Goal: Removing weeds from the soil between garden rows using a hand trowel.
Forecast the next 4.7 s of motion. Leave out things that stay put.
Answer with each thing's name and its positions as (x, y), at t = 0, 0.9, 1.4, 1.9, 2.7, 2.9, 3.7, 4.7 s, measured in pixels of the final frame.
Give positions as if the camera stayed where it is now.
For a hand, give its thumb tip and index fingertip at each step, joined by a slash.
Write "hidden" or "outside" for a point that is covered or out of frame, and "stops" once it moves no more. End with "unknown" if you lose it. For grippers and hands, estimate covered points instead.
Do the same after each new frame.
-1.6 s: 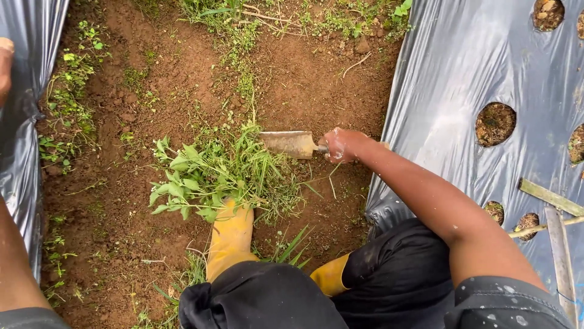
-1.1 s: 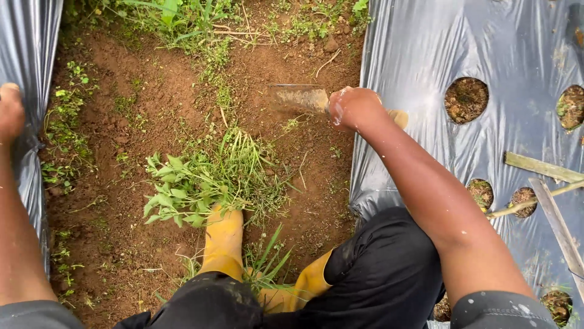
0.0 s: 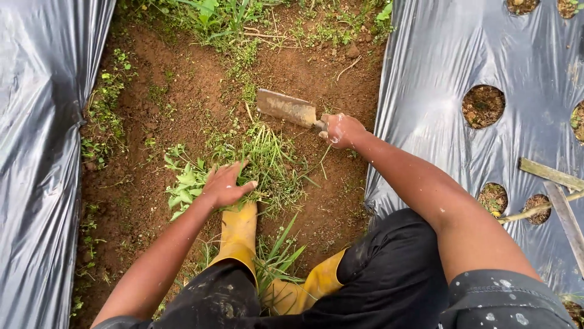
metal hand trowel with wooden handle: (299, 112) (300, 98) (290, 135) (287, 137) (333, 84) (344, 87) (284, 141) (314, 100)
left hand: (258, 183)/(248, 161) (227, 153)/(205, 136) (228, 151)/(204, 133) (232, 157)/(204, 136) (234, 166)/(213, 150) (233, 166)/(214, 149) (232, 164)/(214, 149) (241, 152)/(220, 130)
right hand: (324, 132)/(325, 126) (323, 126)/(325, 120) (321, 145)/(318, 138) (320, 147)/(313, 138) (343, 108)/(348, 105) (349, 110)/(355, 110) (311, 164)/(316, 164) (332, 120)/(336, 118)

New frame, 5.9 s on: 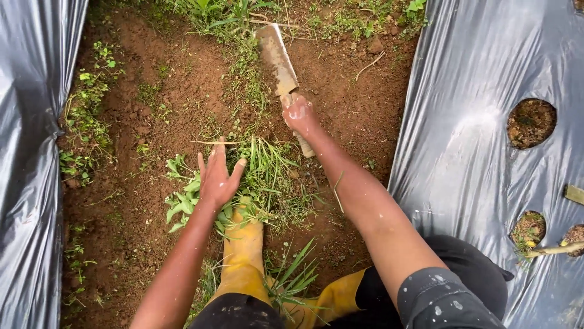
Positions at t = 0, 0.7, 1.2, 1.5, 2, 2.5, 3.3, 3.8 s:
metal hand trowel with wooden handle: (282, 73) (257, 80) (259, 81) (245, 111) (278, 141) (263, 81) (271, 110) (295, 126)
left hand: (243, 160)/(221, 139) (225, 156)/(192, 136) (210, 150)/(171, 132) (200, 153)/(160, 137) (182, 151)/(161, 134) (237, 164)/(231, 152) (172, 154)/(155, 139) (207, 150)/(195, 136)
right hand: (289, 104)/(290, 108) (276, 102)/(278, 109) (272, 106)/(274, 108) (271, 133)/(276, 120) (306, 150)/(311, 143) (283, 108)/(289, 107) (299, 132)/(305, 126) (322, 150)/(331, 147)

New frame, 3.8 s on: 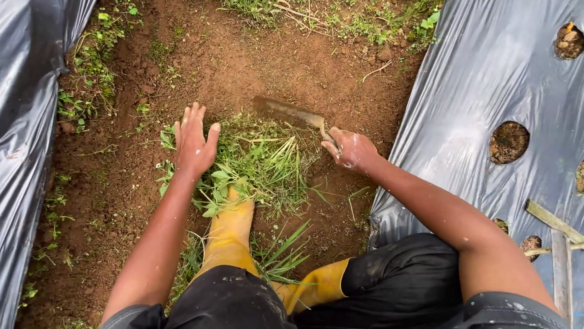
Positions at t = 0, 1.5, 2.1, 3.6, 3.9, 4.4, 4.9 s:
metal hand trowel with wooden handle: (303, 116) (284, 143) (352, 118) (358, 124) stops
left hand: (216, 124)/(204, 108) (207, 116)/(203, 99) (279, 148)/(269, 123) (260, 164)/(256, 149) (261, 163)/(256, 149) (258, 161)/(255, 148) (258, 161)/(255, 141)
right hand: (326, 143)/(333, 142) (311, 164)/(314, 156) (378, 136)/(382, 130) (381, 136)/(393, 134) (382, 136)/(391, 133) (379, 137)/(388, 132) (375, 136)/(387, 121)

